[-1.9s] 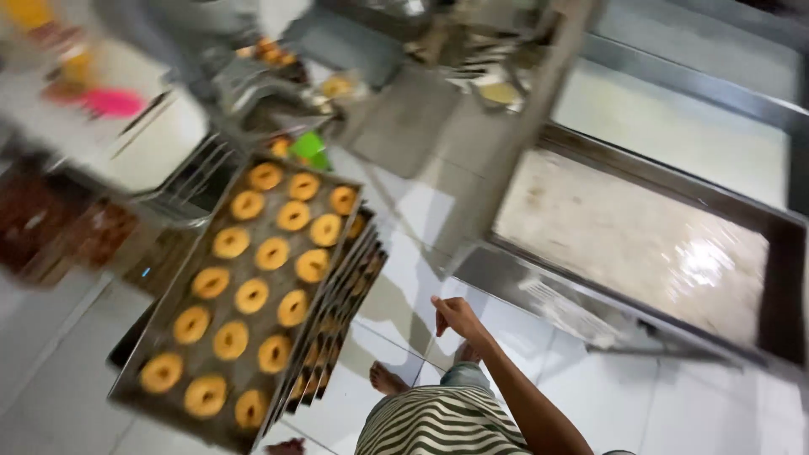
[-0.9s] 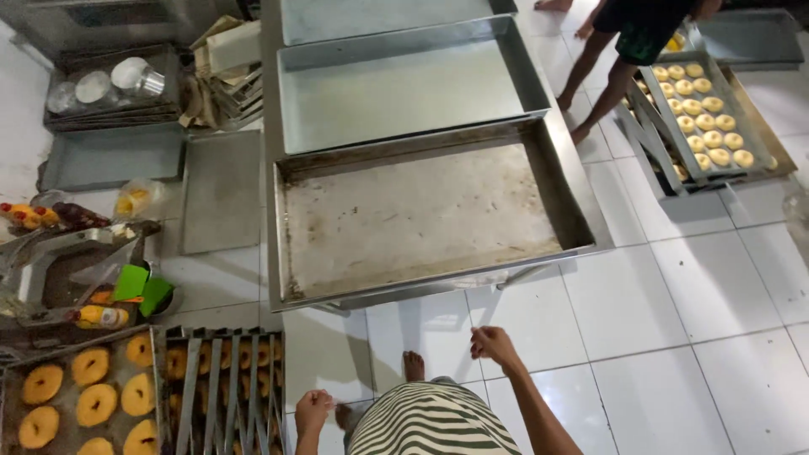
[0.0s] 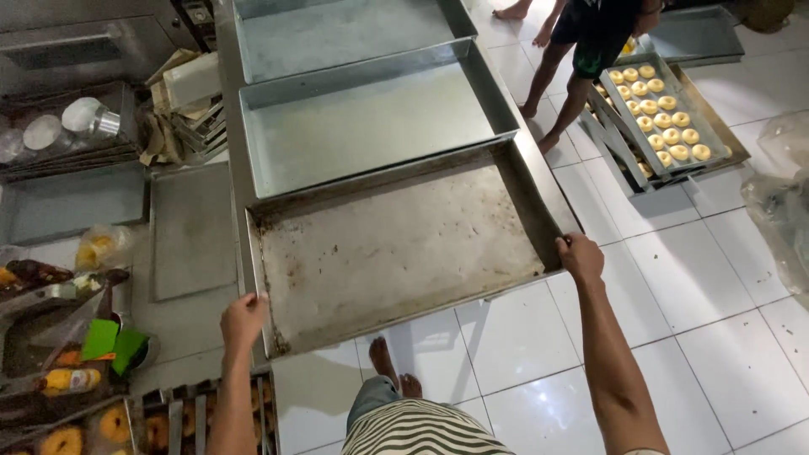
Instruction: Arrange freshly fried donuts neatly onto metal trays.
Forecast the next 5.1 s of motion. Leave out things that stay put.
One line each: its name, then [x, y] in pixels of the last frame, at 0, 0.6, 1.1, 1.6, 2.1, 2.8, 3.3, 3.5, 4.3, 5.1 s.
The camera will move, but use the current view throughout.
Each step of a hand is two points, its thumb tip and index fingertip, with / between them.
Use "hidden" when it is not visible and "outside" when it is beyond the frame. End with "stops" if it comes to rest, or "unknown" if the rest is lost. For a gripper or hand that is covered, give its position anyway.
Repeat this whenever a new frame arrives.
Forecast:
dark stained metal tray: [404, 246] [405, 251] [410, 253] [412, 257] [412, 267] stops
left hand: [259, 294]/[255, 295] [269, 298]/[263, 295] [270, 298]/[264, 298] [267, 301]/[256, 303] [283, 212]/[270, 190] [279, 204]/[280, 203] [286, 221]/[271, 200] [271, 258]/[242, 243] [288, 283]/[254, 276] [288, 287]/[253, 279]
right hand: [559, 236]/[565, 236] [571, 241]/[574, 237] [574, 238]/[575, 235] [559, 208]/[564, 200] [481, 153]/[475, 143] [487, 144]/[482, 155] [488, 167]/[486, 151] [526, 188]/[526, 173] [549, 239]/[563, 223] [546, 242]/[562, 224]

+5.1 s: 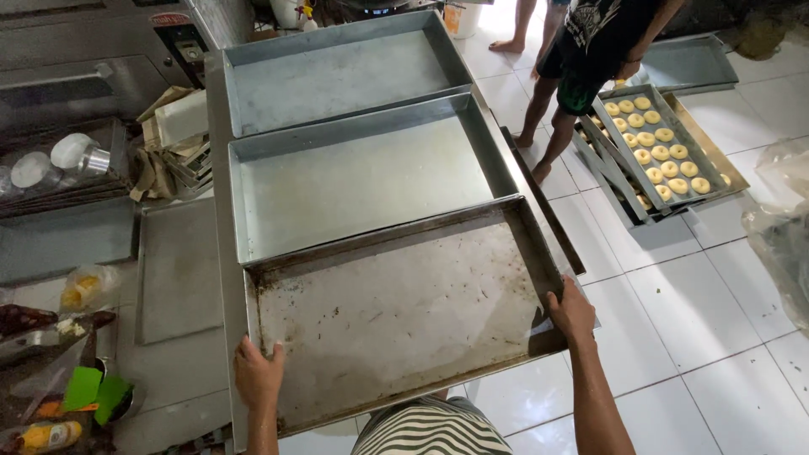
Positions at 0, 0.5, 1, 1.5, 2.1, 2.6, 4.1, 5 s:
left hand: [278, 344]/[242, 336] [279, 341]/[244, 334] [277, 341]/[243, 334] [277, 341]/[242, 333] [269, 331]/[238, 324] [240, 332]/[221, 323] [225, 335]/[212, 327] [253, 325]/[188, 321]
right hand: [549, 293]/[566, 274] [550, 292]/[565, 272] [551, 290]/[566, 272] [551, 291]/[566, 273] [548, 286]/[564, 269] [545, 283]/[564, 266] [549, 283]/[560, 263] [539, 265]/[555, 247]

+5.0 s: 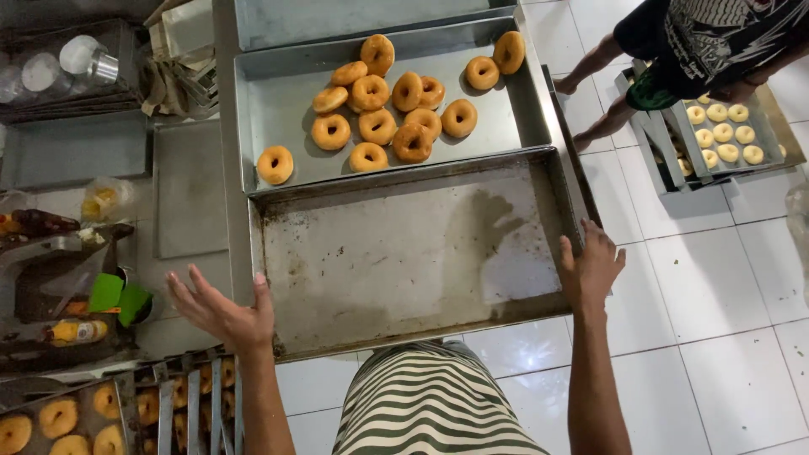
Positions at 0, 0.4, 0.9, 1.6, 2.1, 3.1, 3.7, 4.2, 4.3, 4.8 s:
golden fried donut: [330, 99] [330, 99] [330, 99] [330, 99] [330, 99] [328, 100] [292, 98] [280, 97] stops
golden fried donut: [349, 73] [349, 73] [349, 73] [349, 73] [349, 73] [349, 73] [349, 73] [349, 73] [349, 73] [299, 79]
golden fried donut: [407, 91] [407, 91] [407, 91] [407, 91] [407, 91] [402, 93] [374, 94] stops
left hand: [257, 275]/[190, 266] [260, 277]/[190, 265] [256, 267]/[191, 250] [338, 195]/[282, 156] [414, 154]/[396, 149] [344, 118]/[327, 102] [272, 119]/[280, 84] [261, 149]/[258, 111] [265, 159]/[260, 122] [257, 178]/[248, 142]
right hand: [563, 238]/[584, 221] [550, 254]/[576, 235] [540, 268]/[567, 252] [514, 208]/[536, 185] [461, 151]/[473, 140] [402, 115]/[406, 102] [386, 82]/[387, 69] [355, 37]/[358, 30] [368, 57]/[371, 51] [377, 60]/[382, 61]

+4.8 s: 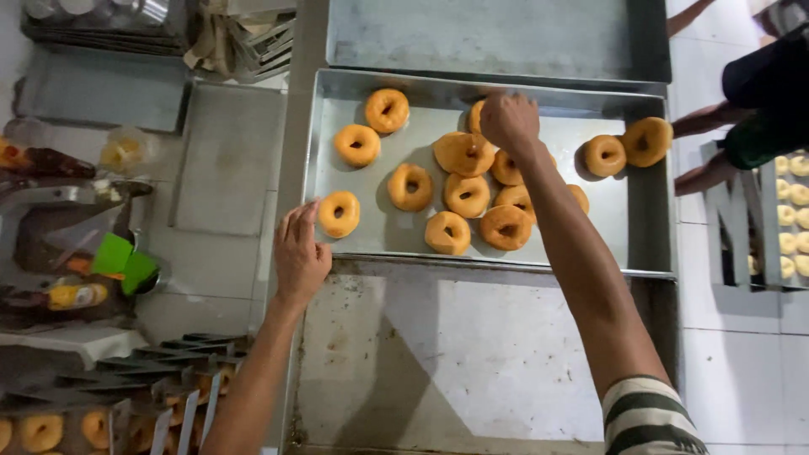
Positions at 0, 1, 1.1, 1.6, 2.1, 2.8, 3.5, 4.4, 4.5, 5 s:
dark golden fried donut: [506, 227] [506, 227] [506, 227] [506, 227] [506, 227] [510, 235] [558, 263] stops
golden fried donut: [575, 201] [575, 201] [575, 201] [575, 201] [568, 205] [601, 217] stops
golden fried donut: [470, 154] [470, 154] [470, 154] [470, 154] [470, 154] [411, 226] [392, 238] stops
golden fried donut: [542, 171] [542, 171] [542, 171] [557, 146] [559, 157] stops
left hand: [316, 238]/[317, 200] [327, 245]/[323, 205] [326, 248]/[323, 208] [322, 255]/[319, 217] [390, 219]/[382, 203] [402, 226]/[379, 202] [312, 309]/[290, 288] [370, 354]/[358, 328] [380, 359]/[366, 332] [388, 382]/[362, 364]
right hand: [485, 106]/[489, 108] [526, 164]/[538, 154] [528, 147]/[539, 126] [549, 169]/[565, 142] [578, 201]/[596, 187] [507, 241]/[533, 211] [596, 372]/[602, 375] [608, 373]/[607, 373] [614, 340]/[612, 339] [637, 166]/[644, 163]

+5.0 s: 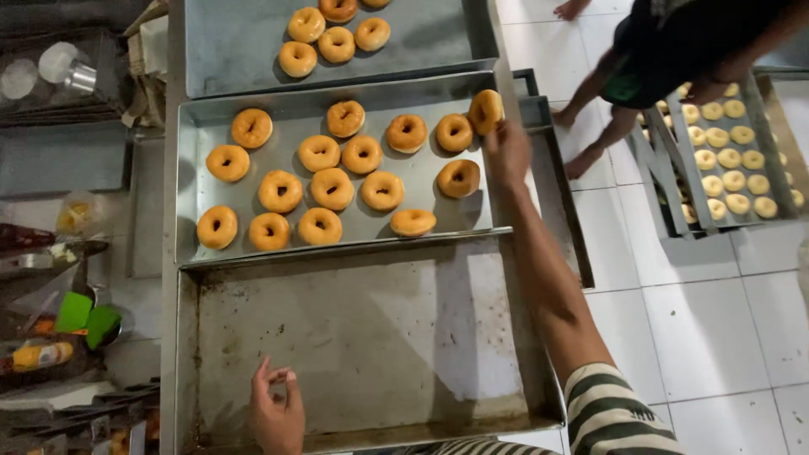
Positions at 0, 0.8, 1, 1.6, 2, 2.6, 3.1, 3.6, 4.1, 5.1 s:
dark golden fried donut: [412, 222] [412, 222] [412, 222] [412, 222] [410, 220] [422, 272] [433, 293] [439, 306] [503, 343] [498, 361]
left hand: [290, 371]/[266, 361] [283, 340]/[261, 319] [293, 329]/[280, 313] [384, 214]/[378, 214] [385, 216]/[382, 218] [399, 278]/[391, 271] [402, 306]/[396, 297] [421, 284]/[420, 278] [476, 338]/[469, 331] [475, 350]/[471, 341]
right hand: [489, 133]/[496, 129] [417, 393]/[426, 397] [443, 373]/[446, 377] [439, 207]/[443, 209] [437, 209]/[440, 214] [447, 265]/[450, 249] [470, 298]/[471, 287] [484, 336]/[485, 327] [543, 371]/[541, 361] [495, 329]/[495, 327]

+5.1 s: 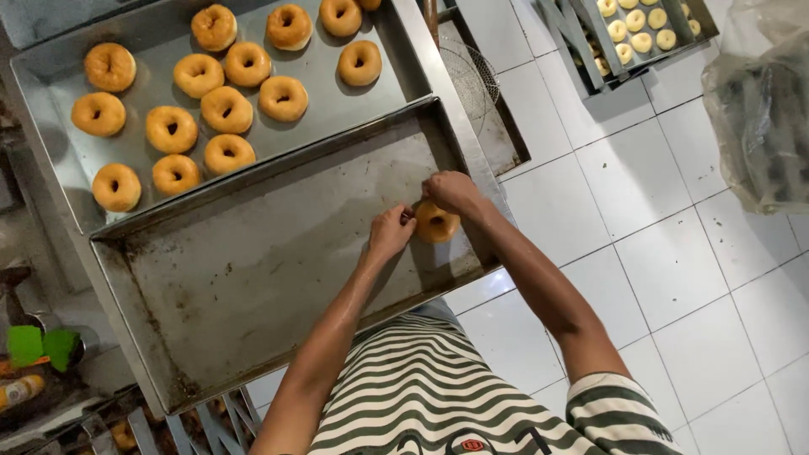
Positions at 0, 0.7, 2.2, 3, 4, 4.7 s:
dark golden fried donut: [436, 221] [467, 252] [459, 258] stops
golden fried donut: [359, 63] [359, 63] [359, 63] [366, 73] [352, 104] [350, 107]
left hand: [414, 218]/[409, 213] [444, 253]/[441, 244] [304, 293]/[300, 297] [315, 269]/[316, 274] [324, 93]/[318, 93] [315, 96]/[318, 99]
right hand: [428, 195]/[428, 194] [462, 227]/[466, 227] [367, 261]/[374, 259] [373, 70]/[375, 65] [373, 75]/[370, 76] [368, 79]/[369, 79]

